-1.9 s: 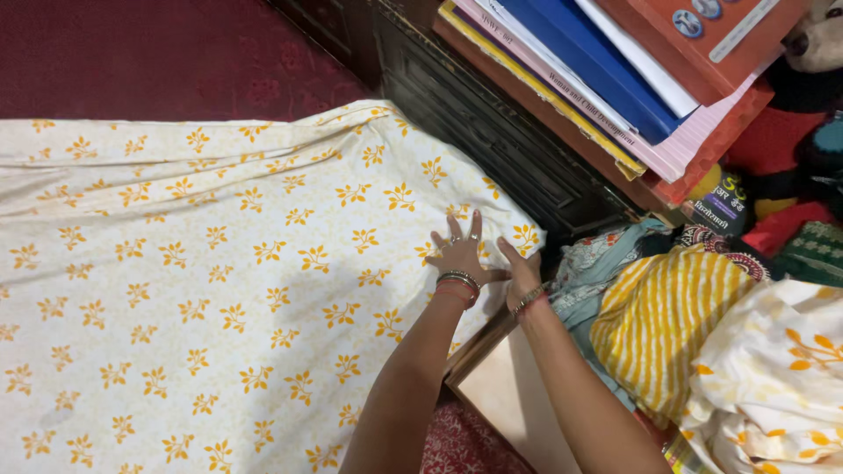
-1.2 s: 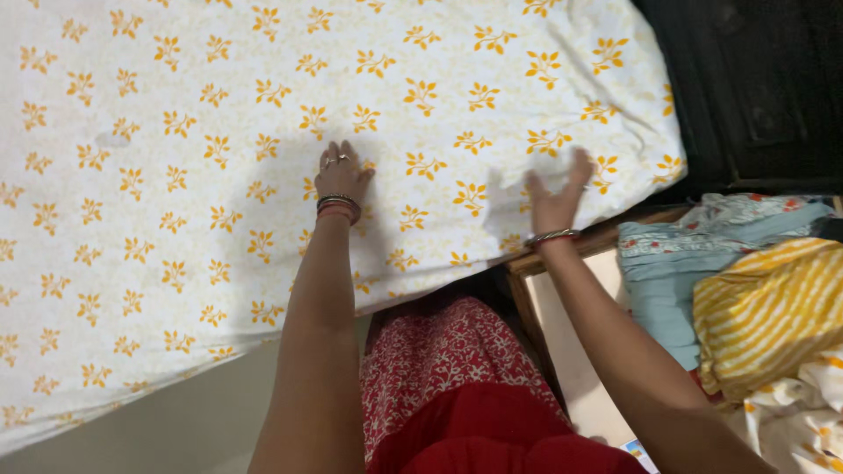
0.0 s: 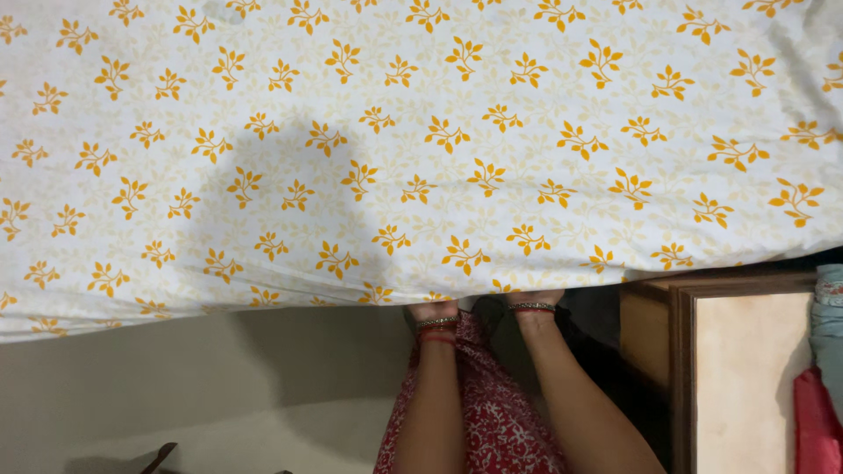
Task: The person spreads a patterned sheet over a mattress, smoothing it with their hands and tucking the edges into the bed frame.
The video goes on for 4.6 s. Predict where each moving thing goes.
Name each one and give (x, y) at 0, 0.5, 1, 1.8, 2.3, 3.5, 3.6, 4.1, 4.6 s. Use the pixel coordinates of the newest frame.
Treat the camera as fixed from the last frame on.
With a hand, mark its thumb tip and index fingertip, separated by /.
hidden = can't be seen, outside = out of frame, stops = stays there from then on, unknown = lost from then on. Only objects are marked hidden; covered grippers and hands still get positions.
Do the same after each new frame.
white bedsheet with yellow leaf print: (408, 151) (415, 166) (407, 166) (402, 149) (435, 119) (421, 57) (423, 47) (437, 23) outside
left hand: (400, 274)/(419, 247) (425, 294)/(423, 282) (365, 295)/(392, 282) (361, 273)/(388, 237) (381, 266)/(354, 249) (499, 188)/(473, 135) stops
right hand: (572, 252)/(535, 223) (543, 285)/(536, 287) (554, 276)/(522, 271) (548, 236)/(523, 220) (649, 178)/(667, 166) (831, 156)/outside outside outside outside

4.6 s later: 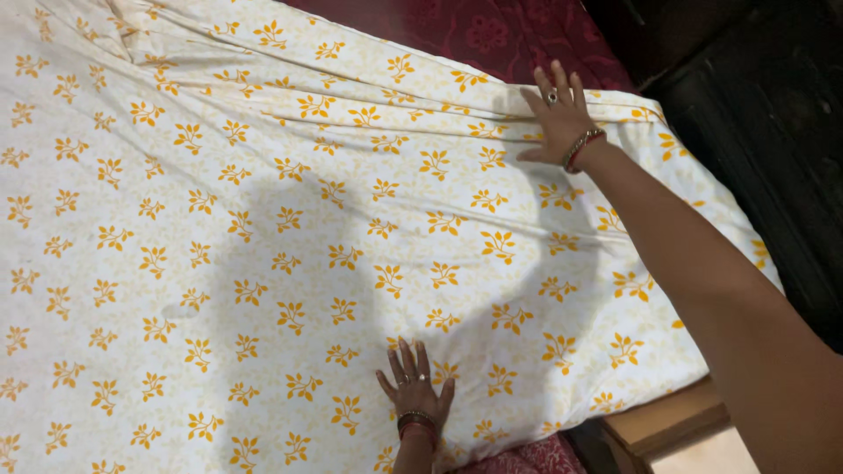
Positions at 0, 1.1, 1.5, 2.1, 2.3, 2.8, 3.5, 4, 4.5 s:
white bedsheet with yellow leaf print: (329, 257) (329, 227) (333, 200) (385, 218) (365, 250) (298, 319) (213, 341) (182, 335) (184, 309)
left hand: (453, 379)/(416, 342) (369, 208)/(324, 185) (370, 207)/(325, 185) (371, 205)/(326, 181) (320, 228)/(293, 203) (240, 471)/outside (270, 421)/(221, 433) (266, 423)/(221, 430) (215, 319)/(167, 314)
right hand: (522, 160)/(526, 89) (561, 40)/(571, 29) (542, 29)/outside (564, 183)/(572, 134) (562, 179)/(568, 136) (351, 411)/(328, 365) (405, 189)/(411, 150) (257, 396)/(219, 373) (315, 235)/(307, 191)

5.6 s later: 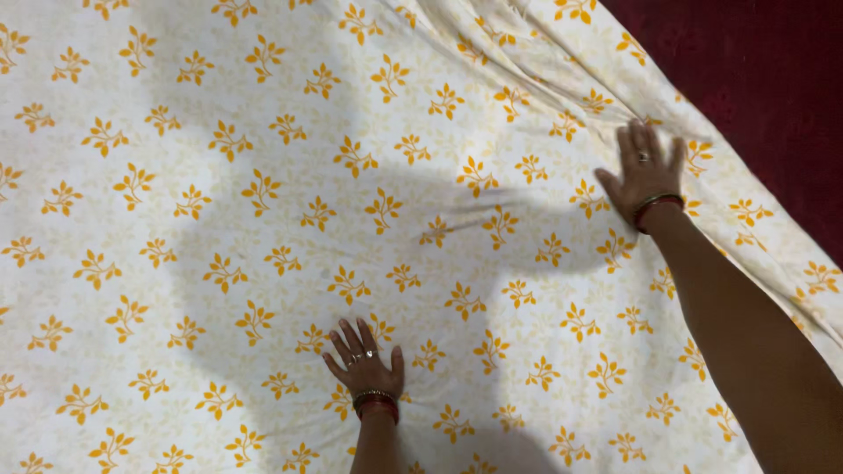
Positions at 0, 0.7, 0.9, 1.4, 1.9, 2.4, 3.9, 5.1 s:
white bedsheet with yellow leaf print: (369, 244) (314, 176) (305, 137) (297, 18) outside outside outside outside
left hand: (397, 347)/(357, 319) (396, 350)/(356, 326) (400, 328)/(357, 301) (363, 28)/(314, 20) (368, 36)/(318, 23) (370, 38)/(321, 23) (369, 36)/(320, 22) (391, 39)/(351, 19)
right hand: (597, 173)/(623, 127) (548, 135)/(577, 95) (550, 140)/(577, 100) (552, 147)/(574, 106) (585, 131)/(587, 115) (486, 29)/outside outside outside

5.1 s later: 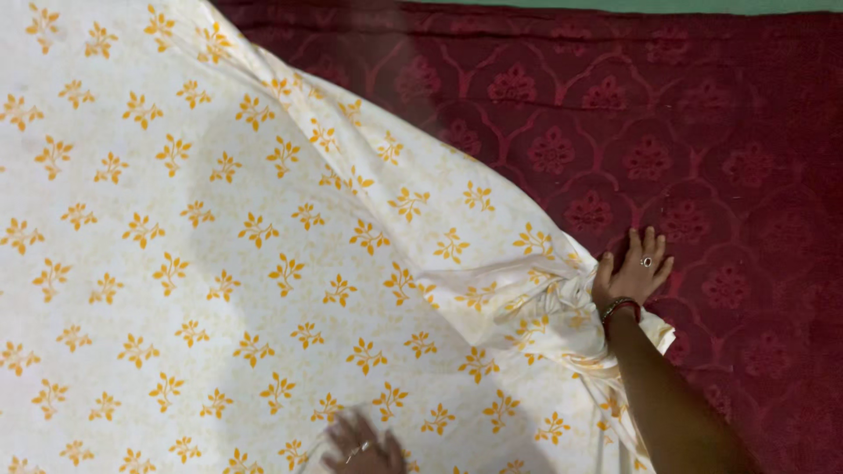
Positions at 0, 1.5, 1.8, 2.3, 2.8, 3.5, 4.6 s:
white bedsheet with yellow leaf print: (270, 276) (280, 253) (311, 308) (352, 382) (351, 349) (425, 324) (455, 303)
left hand: (389, 435)/(353, 414) (391, 282)/(383, 257) (434, 291)/(396, 262) (547, 332)/(555, 314) (676, 370)/(680, 341) (585, 379)/(577, 298) (588, 359)/(575, 280)
right hand: (606, 256)/(634, 229) (595, 315)/(610, 274) (686, 340)/(696, 319) outside (655, 367)/(707, 324) (782, 325)/(791, 322) (614, 276)/(650, 222)

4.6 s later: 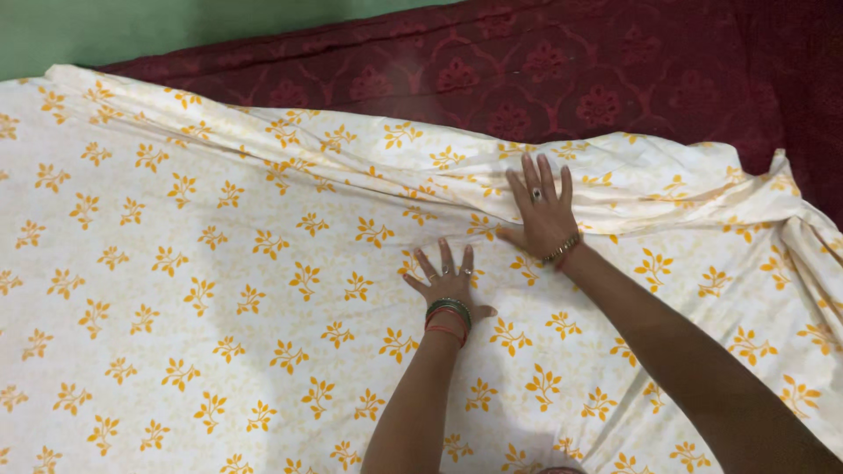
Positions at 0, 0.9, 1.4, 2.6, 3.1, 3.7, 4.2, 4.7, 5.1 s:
white bedsheet with yellow leaf print: (356, 290) (311, 211) (285, 204) (280, 193) (338, 184) (369, 176) (355, 171) (321, 177) (264, 192)
left hand: (495, 318)/(468, 246) (359, 204)/(315, 189) (359, 205)/(318, 189) (359, 207)/(317, 189) (359, 204)/(317, 185) (360, 209)/(317, 187) (410, 191)/(365, 162) (435, 191)/(394, 147) (415, 184)/(393, 156)
right hand: (503, 234)/(514, 175) outside (560, 102)/(553, 66) (391, 117)/(394, 57) (570, 88)/(584, 57) (593, 188)/(622, 125) (594, 185)/(622, 127) (589, 186)/(619, 126) (588, 181)/(618, 124)

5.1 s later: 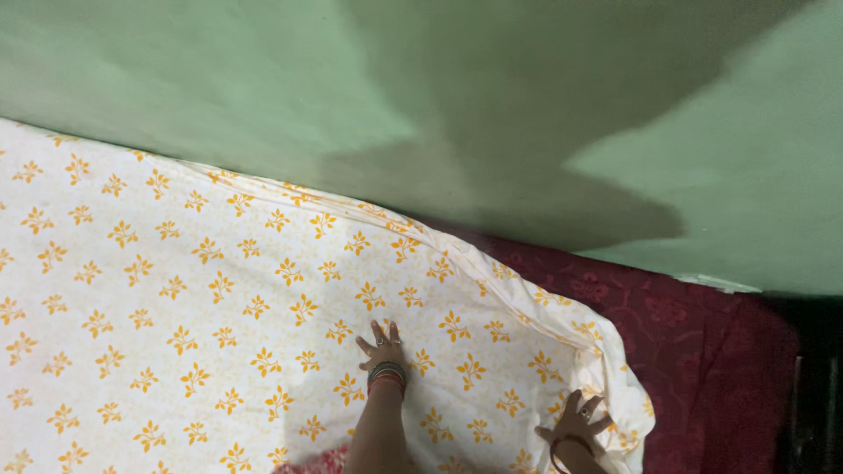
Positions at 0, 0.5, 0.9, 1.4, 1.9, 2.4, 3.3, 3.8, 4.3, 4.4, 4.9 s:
white bedsheet with yellow leaf print: (277, 323) (248, 322) (211, 323) (296, 301) (307, 310) (309, 300) (252, 297) (205, 317) (216, 322) (213, 323) (243, 307)
left hand: (398, 358)/(392, 322) (398, 343)/(395, 314) (346, 255)/(352, 237) (371, 220)/(377, 210) (314, 202)/(314, 203) (323, 209)/(311, 188) (331, 216)/(324, 198) (318, 249)/(310, 235) (313, 269)/(302, 243) (310, 267)/(300, 245) (326, 188)/(323, 194)
right hand: (532, 427)/(576, 388) (527, 410)/(576, 384) (413, 360)/(431, 339) (424, 276)/(446, 244) (448, 253)/(448, 244) (457, 245)/(459, 229) (391, 261)/(403, 243) (369, 332)/(377, 316) (387, 278)/(421, 275) (390, 268)/(418, 266) (409, 277)/(435, 249)

